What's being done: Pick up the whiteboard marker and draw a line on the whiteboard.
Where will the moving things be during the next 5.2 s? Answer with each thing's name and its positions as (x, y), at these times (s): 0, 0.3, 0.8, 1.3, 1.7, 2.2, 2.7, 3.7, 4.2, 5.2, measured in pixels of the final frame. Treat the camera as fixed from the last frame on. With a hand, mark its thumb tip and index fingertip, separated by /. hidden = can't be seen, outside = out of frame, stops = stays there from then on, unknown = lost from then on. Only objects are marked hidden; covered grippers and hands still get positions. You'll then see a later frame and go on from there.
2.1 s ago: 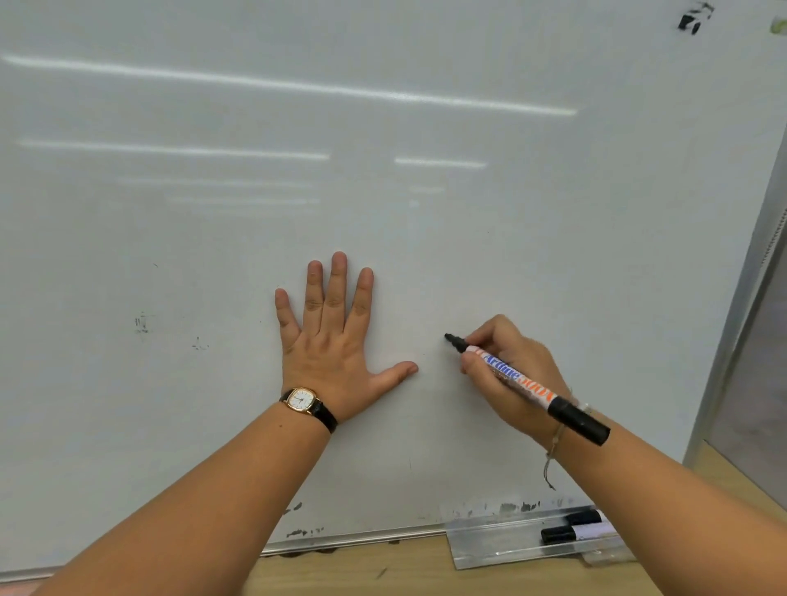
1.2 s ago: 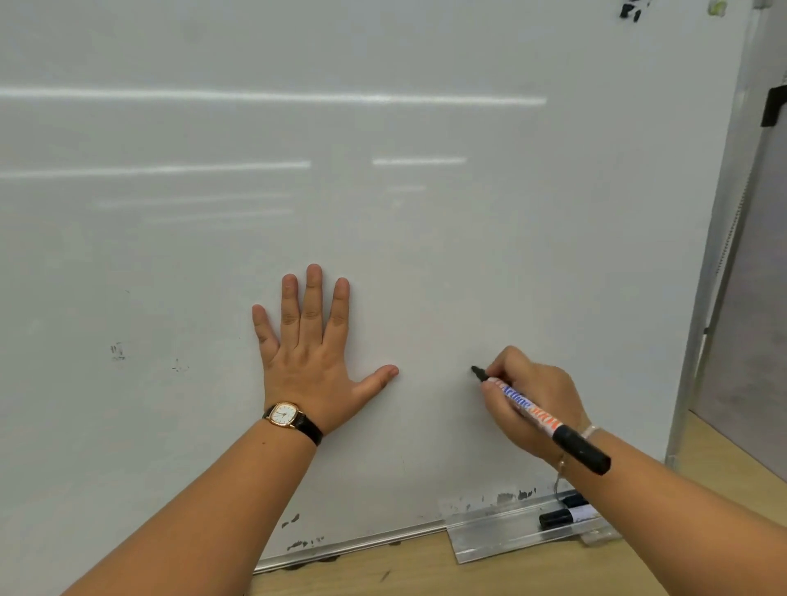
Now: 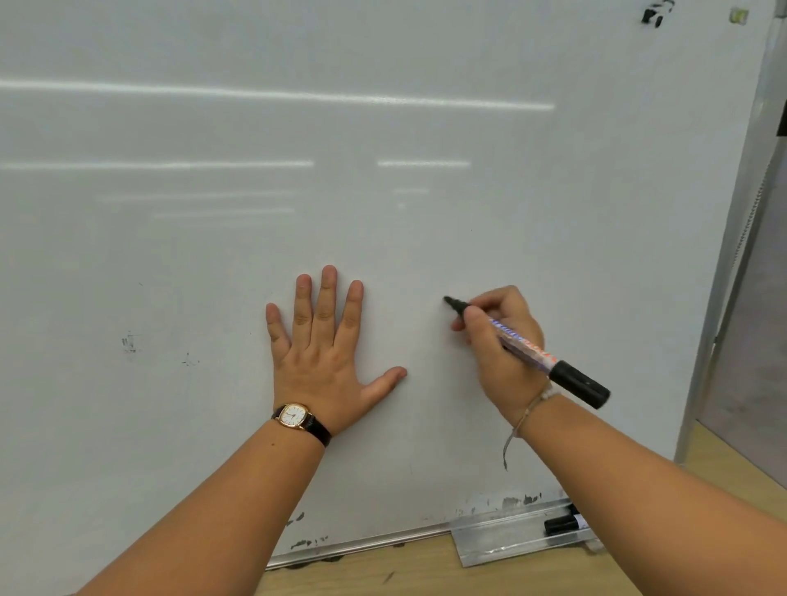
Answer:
Artline whiteboard marker with blue and orange lettering: (526, 350) (540, 383) (520, 483) (517, 387) (460, 342) (494, 304) (487, 429) (481, 357) (471, 288) (516, 446)
right hand: (467, 309)/(465, 310) (485, 340)/(484, 340) (463, 440)/(467, 430) (462, 343)/(468, 340) (400, 311)/(407, 299) (436, 263)/(441, 265) (428, 395)/(432, 381) (425, 315)/(433, 304) (437, 239)/(435, 227) (468, 399)/(463, 390)

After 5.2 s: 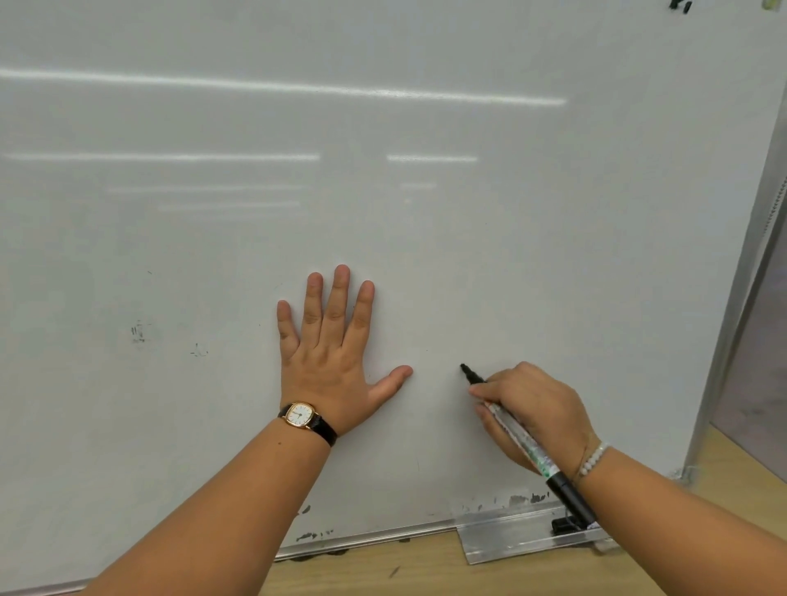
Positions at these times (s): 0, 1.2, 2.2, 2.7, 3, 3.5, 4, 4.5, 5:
Artline whiteboard marker with blue and orange lettering: (528, 445) (473, 312) (527, 434) (576, 412) (572, 411) (587, 345) (537, 292) (545, 284) (527, 410)
right hand: (479, 396)/(474, 386) (409, 279)/(410, 275) (466, 401)/(467, 399) (512, 373)/(510, 375) (507, 385)/(511, 391) (522, 340)/(526, 355) (468, 270)/(474, 284) (481, 241)/(483, 248) (465, 383)/(466, 376)

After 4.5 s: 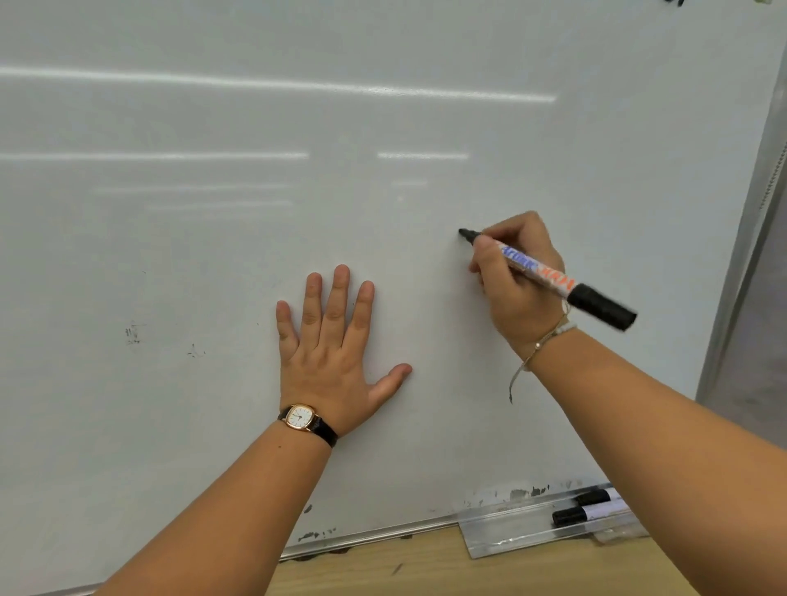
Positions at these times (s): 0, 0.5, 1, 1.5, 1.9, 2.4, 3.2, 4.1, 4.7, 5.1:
Artline whiteboard marker with blue and orange lettering: (547, 278) (530, 405) (519, 447) (487, 386) (475, 454) (532, 410) (567, 400) (478, 417) (522, 457) (490, 421)
left hand: (401, 357)/(359, 276) (401, 356)/(359, 277) (403, 356)/(361, 276) (403, 357)/(361, 276) (405, 356)/(363, 276) (404, 357)/(362, 276) (402, 359)/(360, 277) (403, 405)/(406, 346) (435, 452)/(442, 435) (415, 481)/(424, 464)
right hand: (483, 235)/(483, 243) (467, 379)/(467, 372) (458, 408)/(464, 401) (427, 350)/(436, 344) (424, 417)/(436, 413) (472, 363)/(475, 362) (504, 361)/(506, 361) (457, 415)/(448, 390) (459, 447)/(487, 454) (497, 382)/(494, 383)

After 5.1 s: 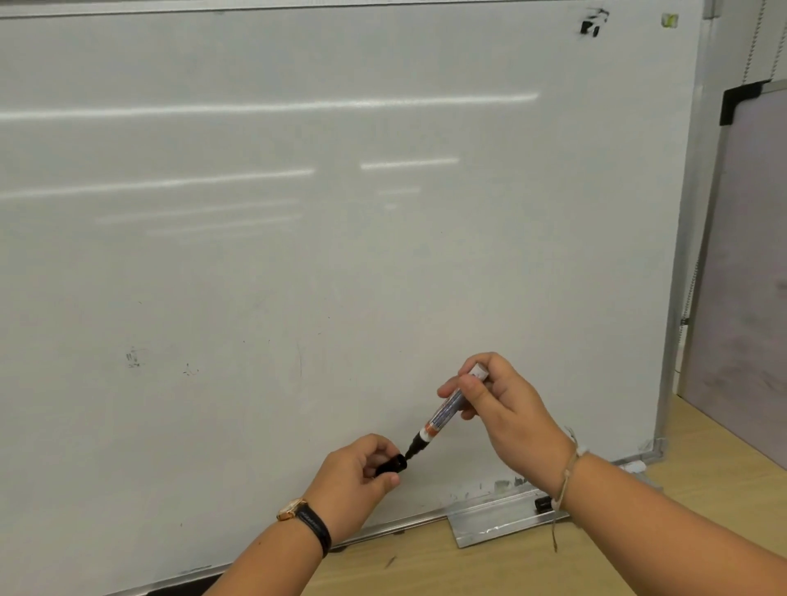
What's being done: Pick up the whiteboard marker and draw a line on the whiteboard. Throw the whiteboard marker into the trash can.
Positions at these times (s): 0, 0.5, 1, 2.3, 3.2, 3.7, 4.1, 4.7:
Artline whiteboard marker with blue and orange lettering: (448, 410) (433, 447) (426, 512) outside outside hidden hidden hidden
whiteboard marker with lavender and yellow label: (546, 504) (546, 504) (546, 504) (546, 504) (546, 504) (546, 504) (546, 504) (568, 511)
left hand: (397, 476)/(404, 459) (401, 488)/(406, 466) (394, 536)/(401, 523) outside outside outside (453, 590)/(444, 531) (460, 562)/(433, 504)
right hand: (459, 377)/(455, 378) (453, 414)/(449, 412) (442, 471)/(463, 487) outside outside outside (575, 565)/(565, 538) (574, 543)/(568, 520)

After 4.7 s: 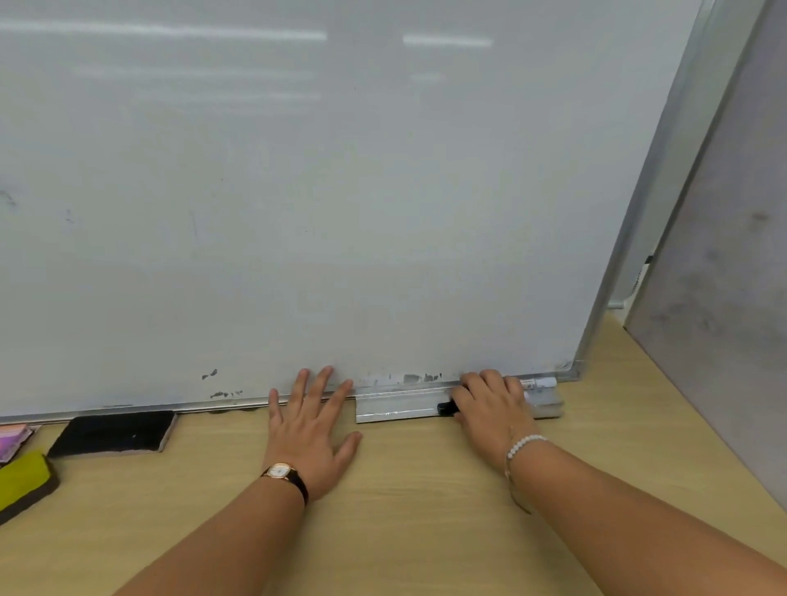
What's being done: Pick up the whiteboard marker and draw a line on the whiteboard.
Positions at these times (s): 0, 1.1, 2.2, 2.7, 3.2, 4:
whiteboard marker with lavender and yellow label: (467, 407) (413, 372) (381, 382) (384, 380) (386, 378) (428, 374)
left hand: (355, 432)/(344, 385) (351, 411)/(349, 411) (355, 413)/(351, 411) (350, 381)/(327, 331) (351, 384)/(329, 331) (352, 391)/(328, 332)
right hand: (467, 433)/(467, 414) (419, 351)/(418, 351) (380, 364)/(393, 356) (396, 405)/(385, 371) (347, 361)/(351, 345) (397, 349)/(397, 336)

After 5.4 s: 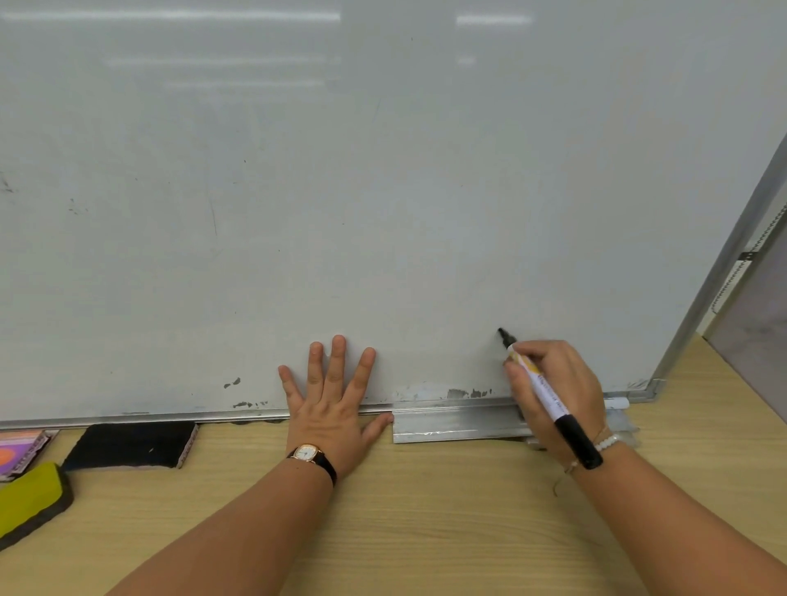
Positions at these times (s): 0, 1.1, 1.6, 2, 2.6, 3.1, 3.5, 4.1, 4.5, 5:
whiteboard marker with lavender and yellow label: (548, 397) (581, 406) (584, 420) (602, 401) (531, 400) (525, 264) (485, 358) (532, 387) (547, 394) (553, 420)
right hand: (511, 360)/(509, 351) (546, 365)/(549, 366) (547, 380)/(551, 382) (572, 359)/(570, 360) (491, 361)/(494, 359) (491, 218)/(495, 206) (446, 323)/(442, 307) (497, 354)/(497, 334) (509, 358)/(509, 348) (515, 382)/(519, 376)

